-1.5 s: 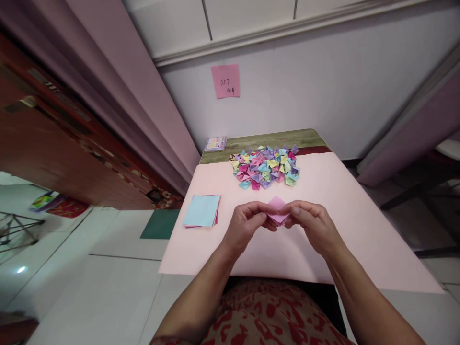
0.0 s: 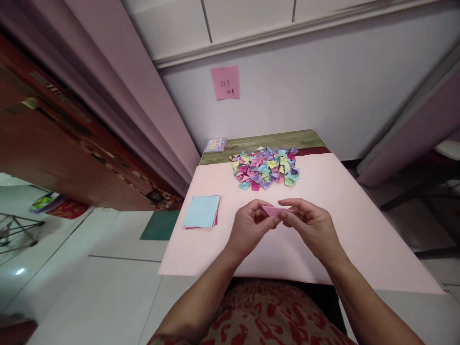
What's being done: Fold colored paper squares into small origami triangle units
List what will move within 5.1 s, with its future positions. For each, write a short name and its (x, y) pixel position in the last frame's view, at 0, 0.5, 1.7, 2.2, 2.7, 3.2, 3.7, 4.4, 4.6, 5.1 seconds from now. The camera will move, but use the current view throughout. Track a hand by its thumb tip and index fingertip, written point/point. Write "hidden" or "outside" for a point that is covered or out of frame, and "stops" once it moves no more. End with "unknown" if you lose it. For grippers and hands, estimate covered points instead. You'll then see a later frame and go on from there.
pink folded origami piece: (274, 212) (269, 210) (281, 213) (279, 212) (280, 215) (281, 216) (272, 234) stops
left hand: (282, 217)/(276, 211) (277, 212)/(264, 201) (284, 215)/(277, 215) (280, 217)/(278, 215) (284, 224)/(279, 216) (280, 221)/(284, 220) (273, 227)/(268, 234) (265, 227)/(262, 227) (268, 229)/(266, 229) (262, 230)/(267, 231)
right hand: (281, 213)/(278, 207) (284, 217)/(274, 210) (282, 216)/(282, 215) (286, 215)/(283, 216) (284, 221)/(281, 211) (288, 218)/(282, 216) (272, 227)/(272, 234) (276, 229)/(277, 226) (275, 230)/(276, 228) (281, 234)/(274, 232)

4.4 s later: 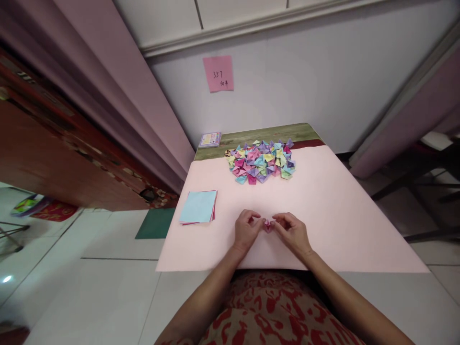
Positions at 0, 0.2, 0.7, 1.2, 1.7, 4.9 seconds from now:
pink folded origami piece: (268, 225) (268, 225) (267, 224) (268, 224) (270, 221) (275, 181)
left hand: (262, 219)/(260, 219) (265, 221)/(263, 221) (259, 222)/(265, 223) (263, 224)/(265, 224) (266, 223)/(268, 224) (206, 256)/(206, 249)
right hand: (273, 221)/(274, 218) (272, 222)/(273, 219) (278, 225)/(271, 224) (273, 224)/(271, 224) (272, 223)/(270, 223) (277, 199)/(275, 196)

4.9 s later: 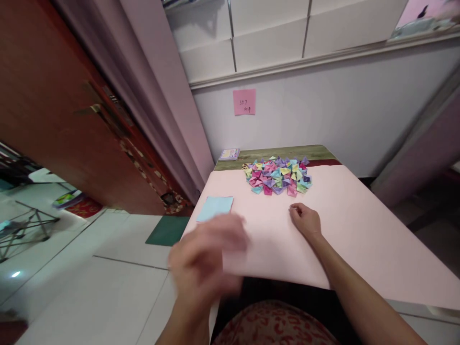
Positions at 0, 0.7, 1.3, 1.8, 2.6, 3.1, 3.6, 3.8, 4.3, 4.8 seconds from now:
light blue paper square: (216, 208) (215, 208) (213, 204) (210, 206) (216, 209) (217, 205) (278, 232) (274, 223) (271, 222) (279, 207)
left hand: (223, 248)/(223, 243) (222, 216)/(221, 213) (215, 212)/(214, 217) (211, 208)/(212, 222) (225, 225)/(223, 218) (223, 211)/(225, 209) (260, 242)/(267, 239) (255, 226)/(256, 220) (275, 238)/(277, 234) (275, 226)/(272, 226)
right hand: (293, 208)/(291, 206) (291, 209)/(290, 210) (292, 209)/(290, 210) (291, 209)/(290, 211) (292, 210)/(290, 210) (292, 209)/(290, 210) (293, 234)/(286, 226) (288, 233)/(289, 233) (281, 222)/(290, 213) (284, 211)/(288, 214)

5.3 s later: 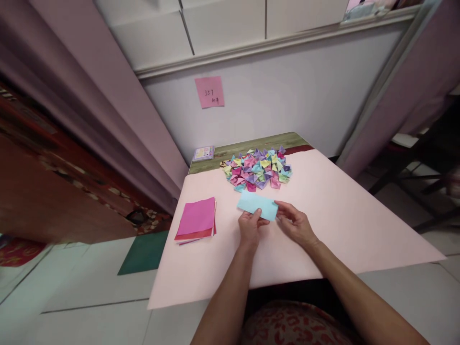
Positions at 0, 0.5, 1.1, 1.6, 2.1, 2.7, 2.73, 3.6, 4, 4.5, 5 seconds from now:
light blue paper square: (258, 205) (262, 205) (264, 212) (268, 213) (271, 212) (273, 212) (273, 213) (275, 214) (276, 213) (275, 210) (274, 218)
left hand: (263, 209)/(260, 209) (265, 211)/(268, 214) (263, 211)/(264, 212) (259, 212)/(260, 211) (265, 212)/(267, 214) (269, 217)/(267, 215) (269, 217)/(267, 215) (267, 216)/(268, 214) (270, 218)/(271, 217) (280, 226)/(274, 221) (278, 226)/(275, 217)
right hand: (279, 217)/(277, 203) (274, 214)/(278, 217) (273, 214)/(274, 219) (277, 216)/(275, 218) (276, 215)/(277, 218) (272, 222)/(276, 208) (272, 221)/(276, 209) (274, 228)/(274, 220) (275, 225)/(276, 223) (276, 222)/(275, 219) (269, 229)/(273, 198)

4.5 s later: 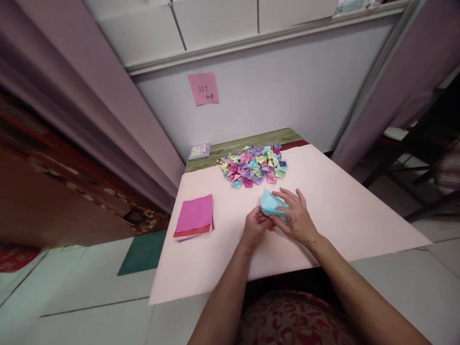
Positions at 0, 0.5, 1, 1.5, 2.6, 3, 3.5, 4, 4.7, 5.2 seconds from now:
light blue paper square: (272, 204) (271, 212) (263, 212) (265, 213) (261, 207) (263, 207) (268, 211) (271, 205) stops
right hand: (273, 216)/(272, 213) (266, 223)/(269, 192) (289, 203)/(285, 185) (282, 211)/(281, 211) (278, 218)/(273, 211) (273, 212)/(275, 204) (274, 214)/(274, 215) (274, 209)/(276, 200) (275, 213)/(272, 203) (273, 215)/(274, 206)

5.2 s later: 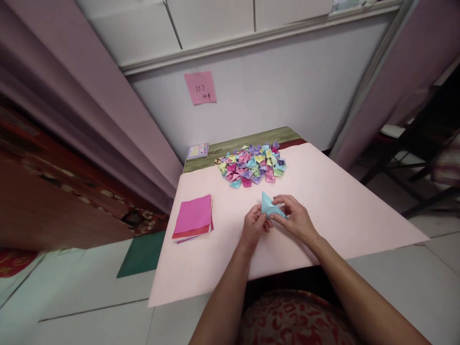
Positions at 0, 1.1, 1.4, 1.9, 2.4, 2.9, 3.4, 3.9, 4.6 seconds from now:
left hand: (269, 213)/(269, 210) (275, 221)/(272, 214) (275, 218)/(276, 222) (267, 212)/(269, 215) (263, 210)/(261, 211) (261, 210)/(258, 202) (262, 210)/(261, 209) (266, 213)/(254, 200) (260, 209)/(254, 202)
right hand: (272, 214)/(272, 205) (273, 218)/(270, 216) (272, 215)/(272, 213) (269, 209)/(272, 212) (272, 210)/(272, 207) (276, 210)/(273, 206) (276, 210)/(274, 209) (274, 212)/(274, 202) (276, 212)/(273, 214)

